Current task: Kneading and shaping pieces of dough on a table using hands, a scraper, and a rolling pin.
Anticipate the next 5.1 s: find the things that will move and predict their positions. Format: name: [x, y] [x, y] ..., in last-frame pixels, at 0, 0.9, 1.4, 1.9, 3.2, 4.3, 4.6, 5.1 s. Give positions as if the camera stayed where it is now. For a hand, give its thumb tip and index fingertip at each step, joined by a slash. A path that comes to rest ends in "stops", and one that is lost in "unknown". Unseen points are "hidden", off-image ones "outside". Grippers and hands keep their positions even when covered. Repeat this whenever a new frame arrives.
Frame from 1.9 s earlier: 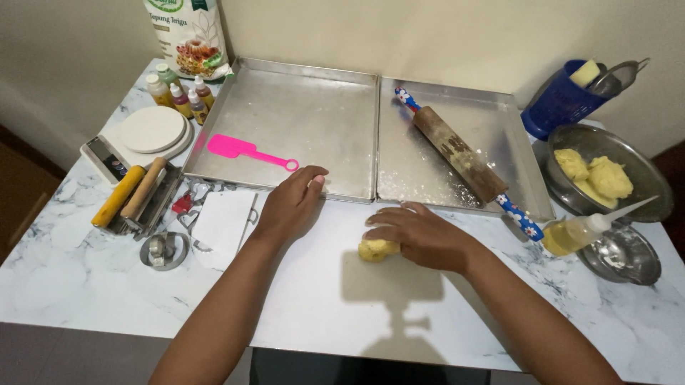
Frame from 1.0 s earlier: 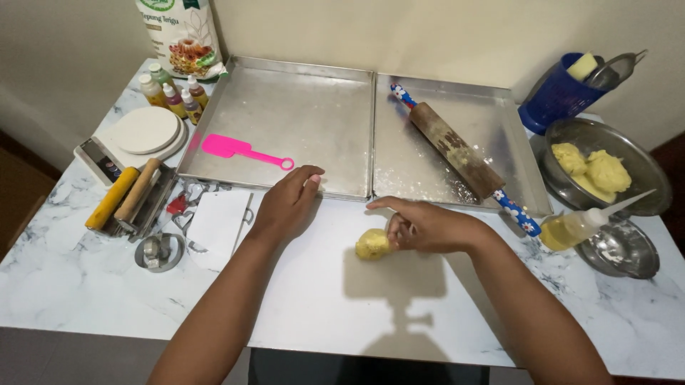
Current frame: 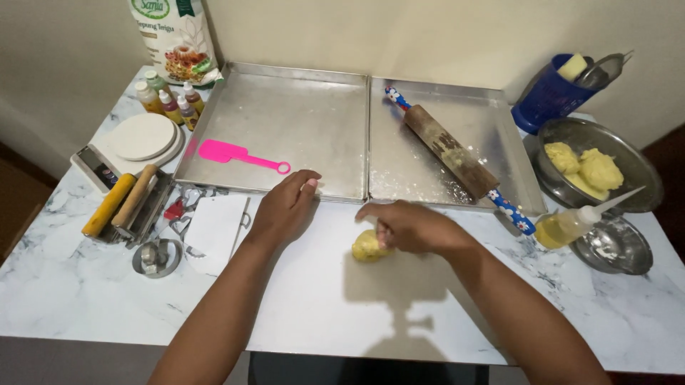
right hand: [383, 240]/[359, 221] [370, 245]/[358, 232] [401, 194]/[375, 192] [376, 244]/[365, 226] [400, 212]/[380, 198] [381, 244]/[339, 218] [382, 246]/[343, 220] [376, 237]/[346, 206]

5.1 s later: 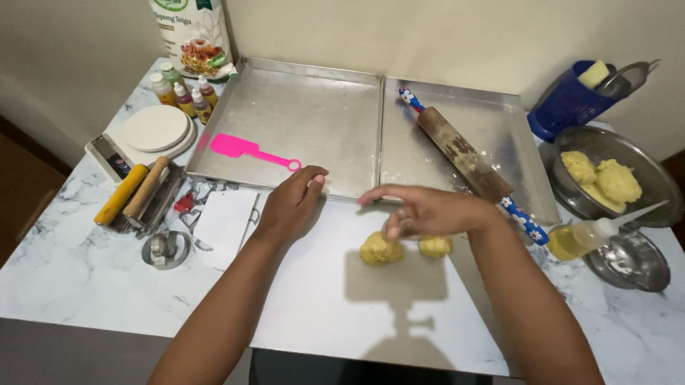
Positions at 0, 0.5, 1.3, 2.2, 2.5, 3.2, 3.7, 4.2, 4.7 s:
yellow dough ball: [380, 249] [380, 249] [380, 249] [372, 254] [325, 329] [367, 240] [369, 249] [359, 247] [357, 241]
right hand: [387, 238]/[357, 204] [407, 215]/[383, 181] [369, 277]/[350, 253] [364, 269]/[362, 250] [324, 351]/[313, 330] [359, 257]/[358, 239] [373, 260]/[353, 233] [369, 251]/[349, 239] [364, 239]/[351, 232]

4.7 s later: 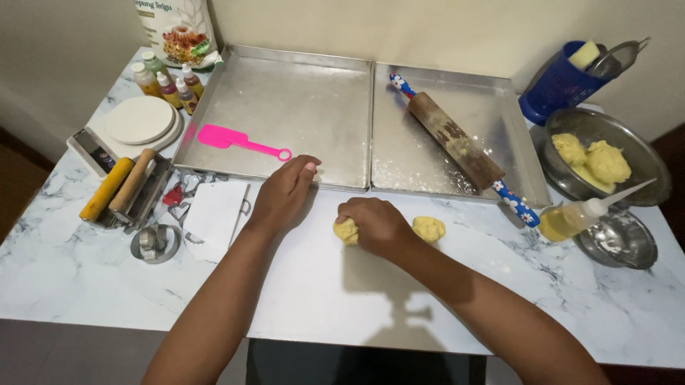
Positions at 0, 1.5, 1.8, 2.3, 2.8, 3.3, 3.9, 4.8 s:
yellow dough ball: [348, 230] [369, 230] [366, 230] [360, 226] [368, 228] [368, 231] [361, 232] [363, 227]
right hand: [355, 228]/[343, 222] [368, 245]/[359, 225] [366, 232]/[358, 217] [370, 221]/[355, 211] [370, 232]/[360, 211] [374, 246]/[361, 228] [367, 228]/[355, 220] [384, 231]/[352, 212]

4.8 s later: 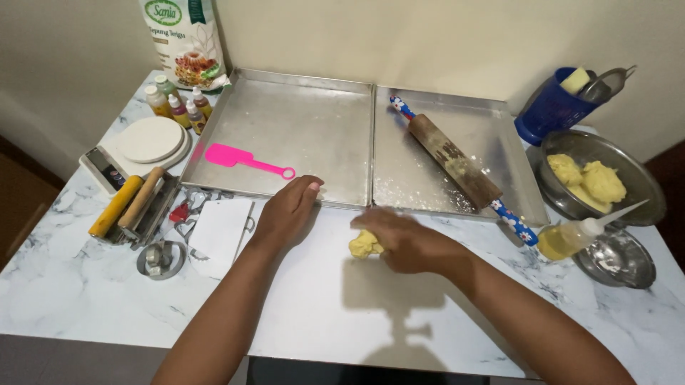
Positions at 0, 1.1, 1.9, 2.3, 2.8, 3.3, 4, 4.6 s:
yellow dough ball: [365, 244] [389, 243] [386, 238] [383, 245] [378, 241] [381, 240] [379, 248] [373, 248]
right hand: [386, 248]/[354, 229] [397, 243]/[384, 224] [385, 242]/[373, 224] [384, 257]/[375, 237] [390, 242]/[378, 231] [389, 240]/[371, 218] [380, 260]/[375, 237] [388, 247]/[378, 239]

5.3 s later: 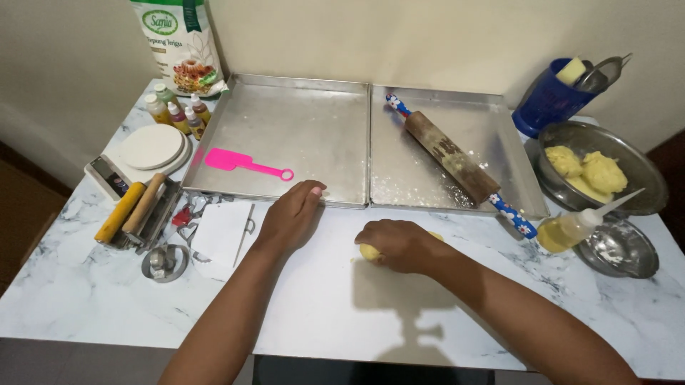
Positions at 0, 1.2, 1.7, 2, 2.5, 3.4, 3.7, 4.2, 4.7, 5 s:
yellow dough ball: [370, 250] [360, 237] [359, 241] [392, 234] [388, 250] [381, 243] stops
right hand: [374, 265]/[357, 241] [358, 244]/[356, 226] [356, 247]/[354, 232] [382, 242]/[381, 230] [389, 261]/[385, 244] [389, 243]/[370, 221] [394, 249]/[374, 228] [396, 250]/[380, 232] [400, 242]/[377, 235] [393, 240]/[377, 235]

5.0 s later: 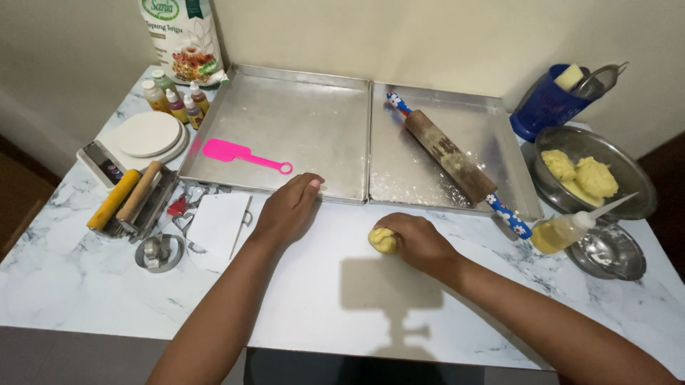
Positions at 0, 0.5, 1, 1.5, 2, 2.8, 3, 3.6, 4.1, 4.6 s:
yellow dough ball: [383, 240] [384, 248] [381, 263] [374, 249] [373, 248] [374, 251] [375, 251] [371, 252] stops
right hand: [391, 236]/[375, 231] [387, 265]/[371, 229] [389, 291]/[363, 234] [382, 273]/[367, 228] [374, 259]/[368, 233] [385, 251]/[372, 233] [389, 245]/[372, 229] [381, 262]/[355, 249] [370, 250]/[357, 248] [377, 245]/[362, 243]

